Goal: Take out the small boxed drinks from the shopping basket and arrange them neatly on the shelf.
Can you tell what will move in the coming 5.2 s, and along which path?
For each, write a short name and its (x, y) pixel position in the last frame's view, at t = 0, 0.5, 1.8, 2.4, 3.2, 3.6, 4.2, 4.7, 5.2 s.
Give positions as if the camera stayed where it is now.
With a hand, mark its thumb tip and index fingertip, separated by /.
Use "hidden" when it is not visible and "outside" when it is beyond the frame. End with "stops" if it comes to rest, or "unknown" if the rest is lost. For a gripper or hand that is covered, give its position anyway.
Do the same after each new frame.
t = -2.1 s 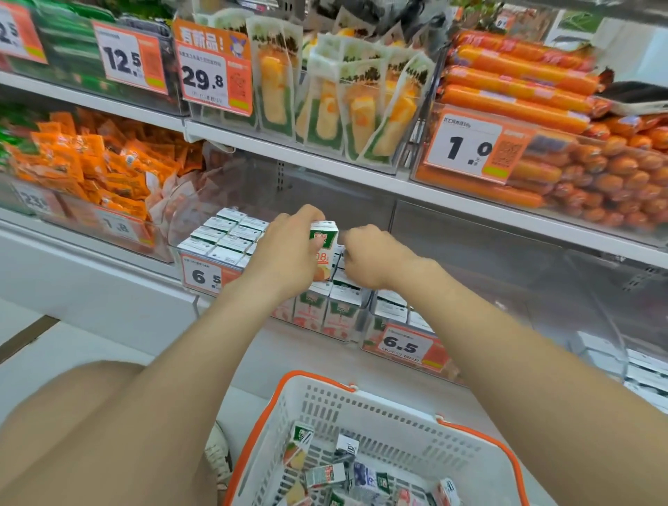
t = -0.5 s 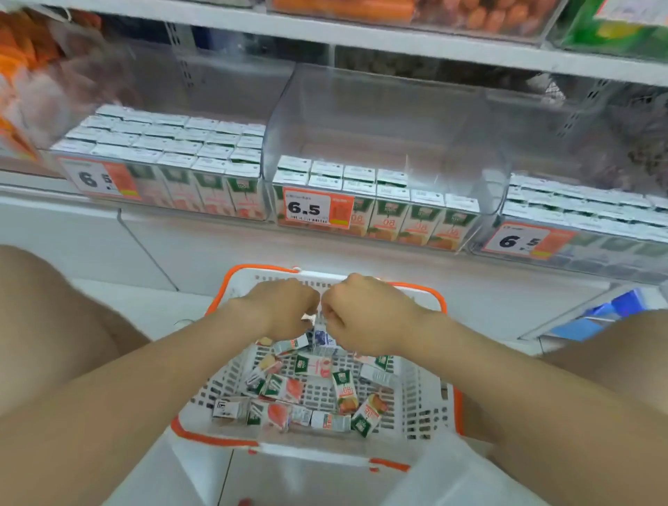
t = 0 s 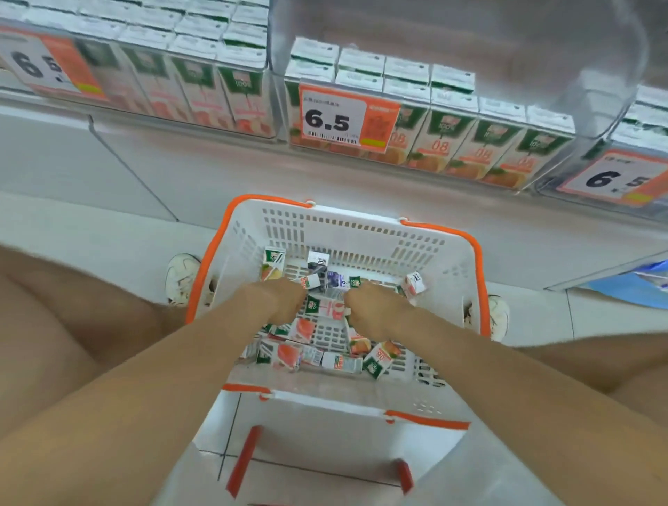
pink peach juice carton: (293, 329) (297, 326) (319, 279) (307, 207) outside outside outside outside outside
purple grape juice carton: (342, 282) (336, 277) (364, 267) (385, 174) (339, 21) outside outside outside outside
left hand: (281, 309)/(288, 313) (275, 327)/(283, 318) (313, 296)/(330, 271) (337, 149)/(318, 161) outside outside outside outside outside
right hand: (362, 310)/(361, 312) (358, 304)/(344, 266) (353, 254)/(368, 228) (401, 160)/(397, 105) (349, 7)/outside outside outside outside outside

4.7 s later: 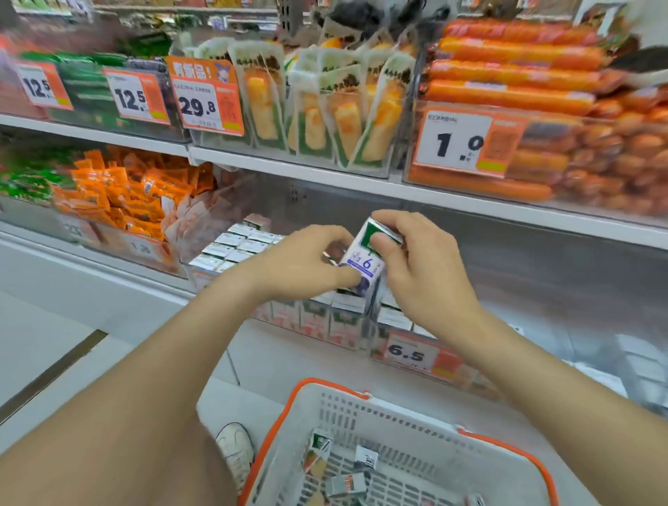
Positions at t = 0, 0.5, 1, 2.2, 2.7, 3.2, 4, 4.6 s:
purple grape juice carton: (367, 256) (636, 329) outside outside stops
pink peach juice carton: outside outside outside outside outside outside outside (449, 447)
orange juice carton: outside outside outside outside outside outside outside (517, 468)
left hand: (362, 277)/(362, 263) (594, 317)/(590, 330) outside/(639, 340) (496, 488)/(502, 488) outside outside outside/(377, 504) (463, 418)/(475, 416)
right hand: (381, 237)/(372, 220) (631, 284)/(612, 291) outside outside outside outside outside (498, 410)/(472, 392)

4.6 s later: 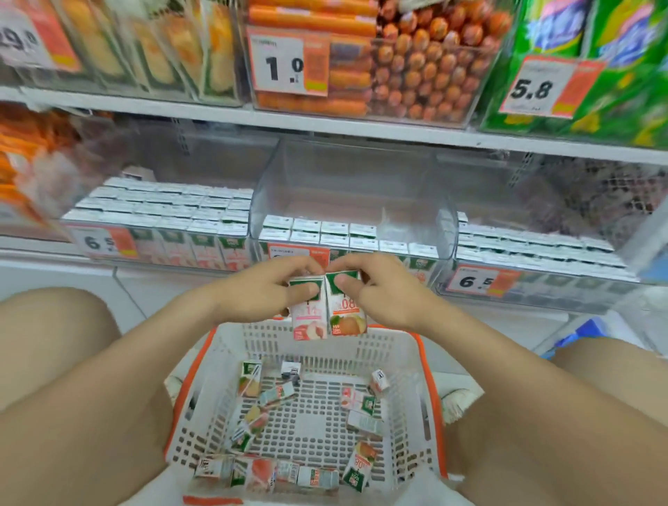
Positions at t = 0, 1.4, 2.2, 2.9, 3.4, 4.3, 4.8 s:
pink peach juice carton: (307, 308) (328, 212) (166, 177) (146, 173) (145, 175) (154, 177) (154, 177)
orange juice carton: (345, 304) (388, 232) (380, 231) stops
left hand: (317, 287)/(326, 284) (319, 218)/(316, 194) (158, 204)/(153, 194) (154, 199)/(135, 195) (154, 198)/(137, 195) (236, 345)/(232, 337) (240, 372)/(246, 372)
right hand: (340, 275)/(327, 270) (403, 229)/(388, 239) (181, 194)/(176, 165) (135, 169)/(161, 179) (136, 173)/(135, 181) (255, 327)/(250, 328) (301, 375)/(294, 374)

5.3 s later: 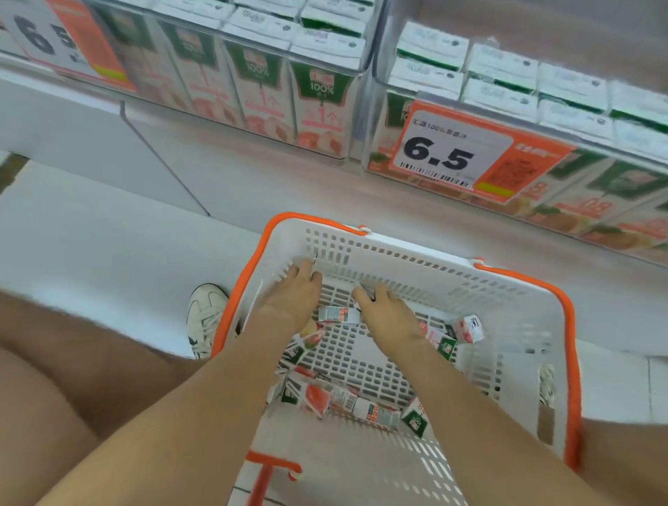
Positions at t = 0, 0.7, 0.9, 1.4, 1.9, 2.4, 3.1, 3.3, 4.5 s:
orange juice carton: (306, 284) (358, 308) (383, 324) (641, 372) hidden outside outside stops
purple grape juice carton: (366, 293) (402, 289) (436, 296) outside outside outside outside outside hidden
left hand: (289, 304)/(310, 272) (355, 290)/(360, 285) (386, 295)/(399, 299) (649, 345)/(586, 269) outside outside outside outside (344, 402)/(348, 396)
right hand: (386, 325)/(361, 293) (415, 338)/(418, 291) (451, 360)/(439, 283) outside unknown

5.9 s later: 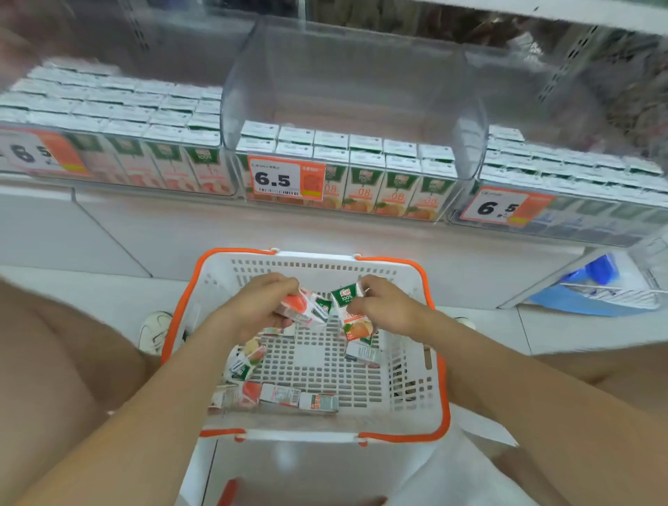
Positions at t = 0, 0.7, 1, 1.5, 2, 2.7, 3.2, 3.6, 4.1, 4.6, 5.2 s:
pink peach juice carton: (305, 308) (297, 206) (235, 190) (102, 65) (109, 39) (122, 56) (131, 67) stops
orange juice carton: (353, 311) (364, 193) (311, 157) (172, 74) (181, 59) (182, 39) (289, 88) (459, 95) (558, 114) (535, 135) (537, 139)
left hand: (299, 292)/(297, 298) (307, 235)/(299, 196) (241, 185)/(246, 200) (110, 65)/(84, 34) (93, 57)/(93, 25) (152, 54)/(164, 63) (265, 83)/(275, 90) (430, 79)/(448, 89) (509, 169)/(501, 115) (508, 198)/(502, 100) (363, 303)/(366, 307)
right hand: (346, 306)/(360, 304) (355, 186)/(345, 187) (307, 156)/(312, 134) (161, 98)/(157, 45) (217, 85)/(178, 35) (192, 56)/(180, 2) (303, 43)/(290, 81) (486, 26)/(471, 83) (574, 129)/(571, 96) (551, 137)/(536, 117) (404, 319)/(410, 326)

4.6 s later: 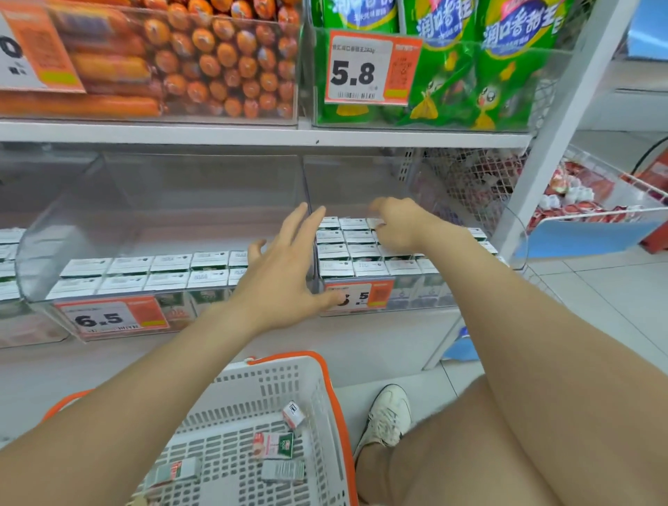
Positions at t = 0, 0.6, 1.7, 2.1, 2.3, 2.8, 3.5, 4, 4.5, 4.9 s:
pink peach juice carton: (282, 471) (282, 471) (273, 477) (225, 453) (188, 464) (73, 421) outside outside outside outside
pink peach juice carton: (292, 415) hidden (294, 410) (258, 407) (237, 403) (159, 389) outside outside outside hidden
left hand: (349, 293)/(322, 208) (240, 432)/(239, 439) (261, 492)/(260, 481) (215, 469)/(214, 469) (178, 465)/(179, 454) (70, 396)/(83, 387) outside outside outside outside
right hand: (386, 224)/(374, 207) (282, 443)/(285, 455) (295, 427)/(282, 405) (261, 397)/(267, 387) (245, 408)/(244, 417) (118, 409)/(131, 371) outside outside outside outside

